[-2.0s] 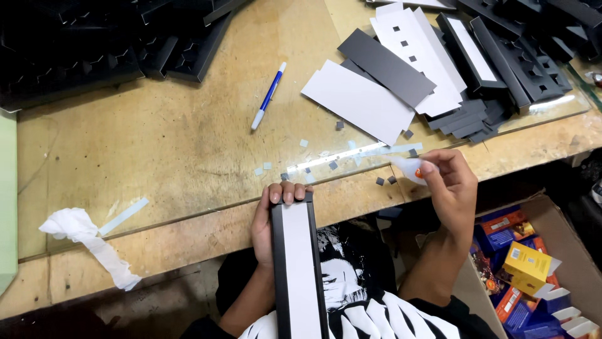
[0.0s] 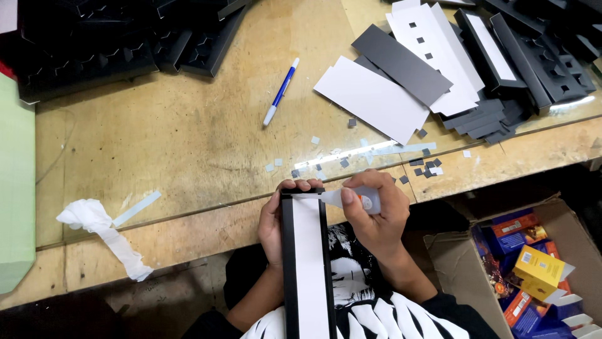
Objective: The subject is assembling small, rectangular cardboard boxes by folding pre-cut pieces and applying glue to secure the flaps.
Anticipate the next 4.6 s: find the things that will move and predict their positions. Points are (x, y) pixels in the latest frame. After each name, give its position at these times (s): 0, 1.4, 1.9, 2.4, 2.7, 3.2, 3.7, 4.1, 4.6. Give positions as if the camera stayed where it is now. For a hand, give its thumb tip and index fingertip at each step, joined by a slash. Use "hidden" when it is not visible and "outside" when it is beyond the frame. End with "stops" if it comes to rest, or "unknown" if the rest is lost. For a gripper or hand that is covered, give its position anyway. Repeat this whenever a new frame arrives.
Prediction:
small translucent glue bottle: (359, 200) (339, 193) (343, 195) (338, 194) (337, 194) (335, 192) (334, 188) stops
right hand: (346, 188)/(347, 187) (318, 181)/(316, 174) (322, 183)/(321, 177) (318, 178)/(316, 178) (317, 178)/(315, 179) (315, 176)/(312, 175) (313, 175)/(312, 169) stops

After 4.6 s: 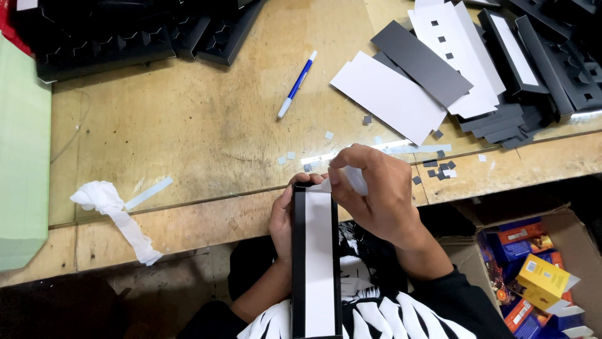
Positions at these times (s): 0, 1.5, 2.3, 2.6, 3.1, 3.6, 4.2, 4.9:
long black cardboard box with white panel: (317, 261) (328, 265) (345, 260) (347, 259) (342, 258) (342, 257) (333, 260) (312, 256)
small translucent glue bottle: (352, 180) (469, 183) (497, 185) (480, 194) (406, 199) (422, 201) (430, 206) (491, 175)
left hand: (288, 189)/(308, 180) (300, 189)/(322, 183) (325, 183)/(344, 183) (328, 184)/(347, 180) (322, 187)/(340, 181) (321, 186)/(338, 181) (307, 187)/(327, 182) (277, 178)/(295, 196)
right hand: (332, 174)/(334, 162) (494, 174)/(496, 174) (526, 178)/(520, 180) (497, 186)/(497, 185) (408, 194)/(414, 187) (421, 193)/(429, 189) (438, 197)/(443, 193) (520, 173)/(506, 166)

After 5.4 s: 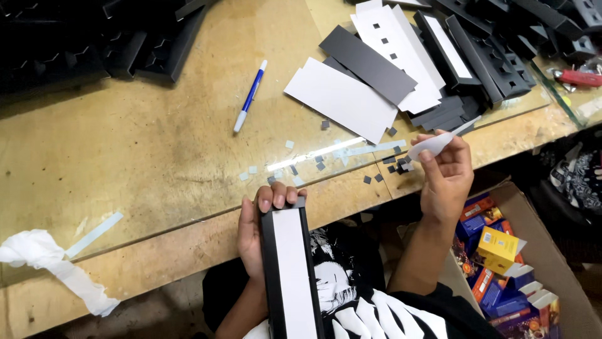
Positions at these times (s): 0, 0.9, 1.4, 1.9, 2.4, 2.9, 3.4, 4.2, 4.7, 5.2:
long black cardboard box with white panel: (293, 275) (301, 275) (312, 264) (326, 221) (324, 205) (371, 161) outside stops
small translucent glue bottle: (432, 146) (442, 154) stops
white die-cut box blank with square holes: (399, 54) (399, 54) (399, 54) (399, 54) (399, 54) (399, 54) (399, 54) (394, 54) (487, 4) (347, 162)
left hand: (246, 199)/(265, 214) (255, 187)/(276, 202) (255, 188)/(273, 208) (218, 187)/(241, 195) (244, 179)/(228, 172) (176, 178)/(165, 160) (213, 197)/(190, 180) (225, 191)/(218, 180) unknown
right hand: (423, 150)/(440, 134) (428, 156)/(450, 140) (455, 161)/(488, 140) (310, 252)/(287, 197) (312, 235)/(303, 191) (359, 215)/(354, 185) (565, 39)/outside (419, 65)/(424, 29) outside (410, 158)/(411, 143)

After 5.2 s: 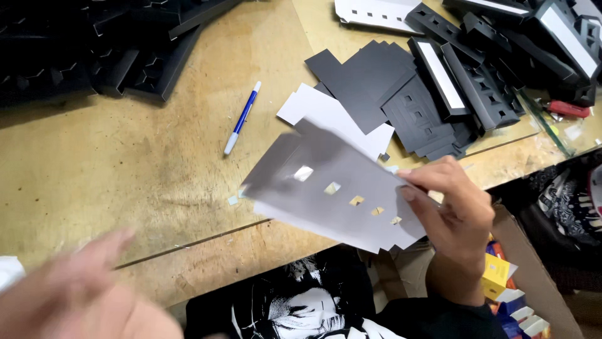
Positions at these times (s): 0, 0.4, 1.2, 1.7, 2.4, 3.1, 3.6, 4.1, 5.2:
small translucent glue bottle: (432, 184) (432, 184) (425, 200) (332, 224) (281, 208) (276, 208) (267, 210) stops
white die-cut box blank with square holes: (340, 191) (270, 170) (270, 175) (271, 172) (277, 170) (276, 171) (275, 169) stops
left hand: (239, 286)/(110, 210) (221, 201)/(205, 190) (212, 212)/(203, 208) (214, 207)/(204, 207) stops
right hand: (404, 192)/(405, 178) (477, 217)/(501, 188) (407, 208)/(413, 187) (314, 227)/(318, 211) (240, 205)/(252, 207) (236, 204)/(246, 205) (231, 201)/(243, 194) (234, 199)/(245, 192) (237, 199)/(243, 194)

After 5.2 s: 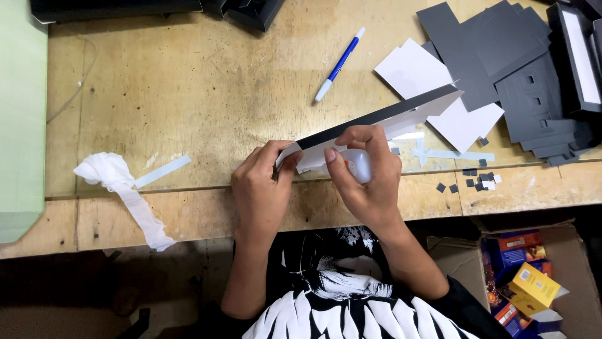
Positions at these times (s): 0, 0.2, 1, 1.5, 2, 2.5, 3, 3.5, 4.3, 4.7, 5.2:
small translucent glue bottle: (355, 165) (367, 161) (429, 145) (463, 139) (492, 141) (491, 144) (471, 134) (480, 131) (457, 139) (469, 133) (422, 145)
white die-cut box blank with square holes: (372, 122) (369, 120) (368, 133) (362, 130) (359, 127) stops
left hand: (301, 151)/(295, 149) (302, 152)/(295, 150) (298, 153)/(292, 153) (298, 153)/(289, 153) (298, 152)/(286, 151) stops
right hand: (332, 148)/(341, 144) (343, 143)/(353, 140) (412, 122)/(426, 122) (450, 114)/(464, 116) (485, 111)/(500, 118) (480, 117)/(483, 127) (454, 110)/(461, 119) (463, 108)/(471, 116) (440, 116)/(451, 122) (453, 110)/(462, 117) (400, 127)/(411, 132)

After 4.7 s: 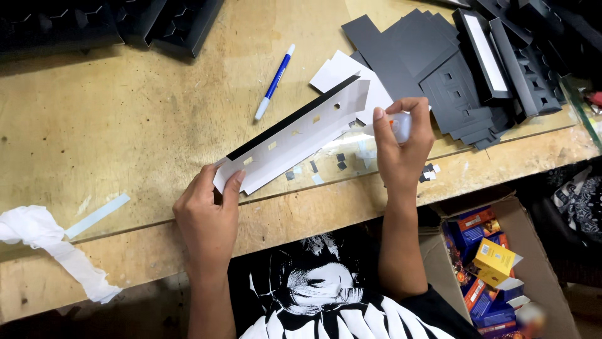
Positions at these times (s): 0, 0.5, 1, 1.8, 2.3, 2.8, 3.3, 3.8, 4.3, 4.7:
small translucent glue bottle: (397, 127) (356, 144) (323, 159) (304, 167) (358, 144) (360, 141) (343, 149) (382, 140) (458, 175) (465, 158)
white die-cut box blank with square holes: (295, 137) (295, 135) (296, 134) (295, 133) (295, 135) (291, 134) (294, 132) (292, 133) (279, 94) (289, 142)
left hand: (242, 169)/(226, 170) (241, 168)/(226, 169) (240, 168)/(226, 167) (241, 168)/(226, 166) (239, 168)/(224, 167) (240, 169)/(224, 169) (240, 169)/(226, 166) (239, 169)/(224, 167) (225, 176)/(208, 180) (234, 177)/(217, 177)
right hand: (379, 108)/(388, 114) (333, 130)/(344, 134) (301, 146)/(312, 148) (282, 155)/(298, 153) (338, 131)/(353, 128) (344, 124)/(358, 124) (327, 133)/(338, 137) (363, 119)/(379, 124) (469, 154)/(478, 165) (502, 161)/(473, 150)

